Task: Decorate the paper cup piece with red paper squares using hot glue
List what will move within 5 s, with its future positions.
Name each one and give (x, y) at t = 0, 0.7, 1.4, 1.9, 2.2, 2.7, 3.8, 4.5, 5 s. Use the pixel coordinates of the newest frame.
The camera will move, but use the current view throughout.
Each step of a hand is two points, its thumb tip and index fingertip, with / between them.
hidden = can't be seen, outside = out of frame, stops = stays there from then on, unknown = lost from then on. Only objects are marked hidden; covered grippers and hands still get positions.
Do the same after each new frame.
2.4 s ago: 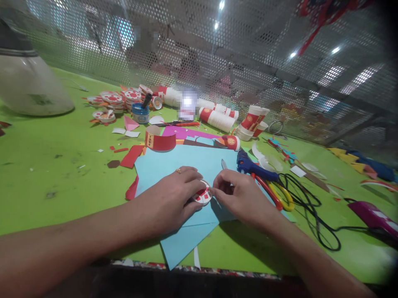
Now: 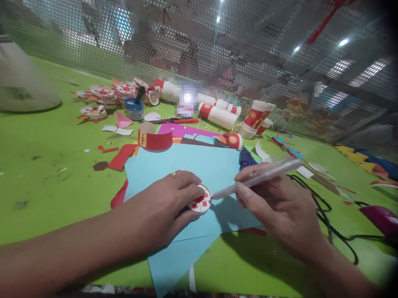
left hand: (200, 210)/(209, 203) (201, 209)/(209, 203) (198, 211)/(203, 197) (199, 211)/(204, 195) (198, 210)/(204, 194) (198, 211)/(203, 195) (199, 211)/(203, 195) (201, 211)/(203, 208) (202, 211)/(207, 206)
right hand: (240, 186)/(237, 187) (236, 186)/(234, 187) (236, 186)/(234, 185) (234, 187)/(231, 188) (235, 188)/(232, 187) (233, 186)/(230, 189) (241, 184)/(239, 188) (238, 189)/(236, 190) (237, 189)/(235, 190)

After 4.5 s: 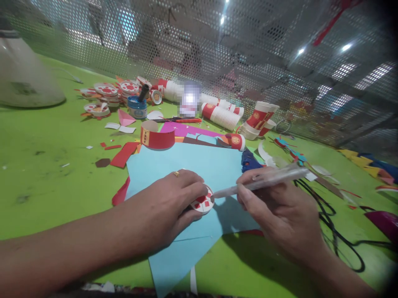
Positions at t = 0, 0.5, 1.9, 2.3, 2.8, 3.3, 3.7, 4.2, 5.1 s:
translucent white pen: (261, 183) (261, 183) (263, 182) (270, 182) (296, 178) (301, 178) (303, 179) (298, 180) (233, 188)
left hand: (203, 211)/(205, 208) (204, 211)/(209, 205) (204, 210)/(211, 207) (202, 212)/(209, 199) (203, 210)/(211, 206) (205, 209)/(213, 206) (204, 209)/(213, 200) (199, 210)/(205, 194) (197, 211)/(207, 182)
right hand: (242, 189)/(240, 190) (241, 189)/(239, 190) (243, 188)/(239, 192) (246, 188)/(244, 190) (261, 183)/(257, 184) (267, 182)/(269, 204) (268, 181)/(268, 201) (266, 182)/(263, 186) (242, 192)/(223, 186)

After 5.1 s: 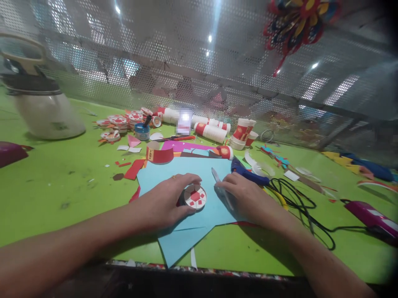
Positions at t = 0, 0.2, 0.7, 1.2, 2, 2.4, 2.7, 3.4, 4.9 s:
left hand: (194, 208)/(200, 184) (195, 208)/(200, 184) (197, 207)/(201, 183) (196, 207)/(201, 185) (196, 207)/(200, 185) (197, 207)/(200, 186) (187, 206)/(199, 179) (171, 186)/(174, 188) (175, 193)/(176, 197)
right hand: (231, 192)/(215, 189) (230, 192)/(210, 188) (227, 205)/(201, 202) (226, 208)/(203, 205) (224, 198)/(203, 195) (226, 183)/(225, 185) (212, 195)/(216, 204) (220, 183)/(220, 188) (225, 177)/(224, 172)

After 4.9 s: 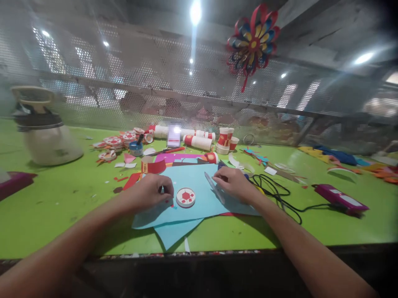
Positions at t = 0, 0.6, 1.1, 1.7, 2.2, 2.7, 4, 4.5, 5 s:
blue hot glue gun: (229, 170) (229, 170) (229, 170) (229, 170) (226, 172) (227, 174) (220, 182) stops
left hand: (168, 197)/(170, 201) (173, 190)/(175, 193) (174, 190)/(176, 191) (174, 191)/(176, 192) (173, 186)/(176, 187) (170, 184)/(174, 187) (192, 207)/(190, 194) (191, 205)/(190, 196) (191, 203)/(191, 196)
right hand: (210, 179)/(210, 175) (200, 195)/(195, 183) (182, 211)/(183, 186) (232, 160)/(232, 160) (228, 180)/(227, 173) (228, 177)/(228, 172) (223, 188)/(229, 199) stops

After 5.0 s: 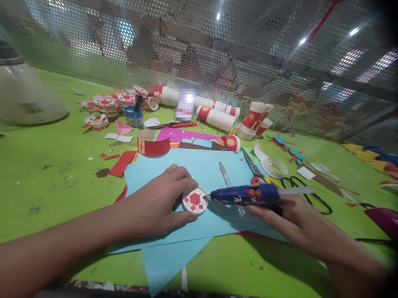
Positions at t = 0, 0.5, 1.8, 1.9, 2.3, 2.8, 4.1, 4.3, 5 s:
blue hot glue gun: (246, 195) (246, 196) (260, 203) (270, 195) (282, 157) (247, 176) (256, 186) (253, 182) (253, 182)
small red paper square: hidden hidden hidden hidden hidden hidden hidden (187, 186) (210, 197)
left hand: (197, 212)/(198, 199) (196, 212)/(198, 196) (197, 214)/(197, 196) (197, 214)/(197, 196) (196, 214)/(198, 195) (187, 197)/(195, 174) (173, 181)/(177, 185) (186, 186)/(186, 188) (212, 199)/(203, 194)
right hand: (251, 207)/(252, 221) (251, 207)/(253, 222) (264, 215)/(255, 218) (272, 211)/(264, 211) (274, 164)/(276, 160) (245, 178)/(246, 170) (263, 187)/(244, 184) (239, 197)/(222, 200) (211, 196)/(215, 204)

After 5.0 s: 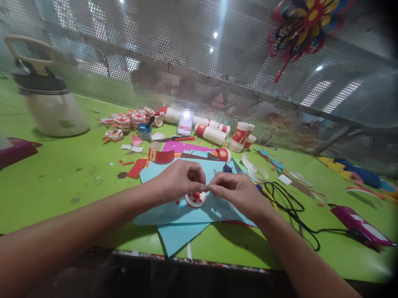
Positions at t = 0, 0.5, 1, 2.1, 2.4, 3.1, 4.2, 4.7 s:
small red paper square: (208, 188) (205, 189) (204, 189) (201, 194) stops
left hand: (209, 190)/(203, 186) (205, 190)/(201, 188) (196, 187)/(195, 184) (197, 203)/(195, 194) (197, 203)/(193, 197) (197, 202)/(195, 195) stops
right hand: (209, 187)/(211, 194) (207, 188)/(208, 195) (207, 186)/(207, 194) (205, 191)/(205, 198) (205, 192)/(203, 198) (209, 189)/(201, 192) (216, 194)/(204, 195) (214, 194)/(203, 197)

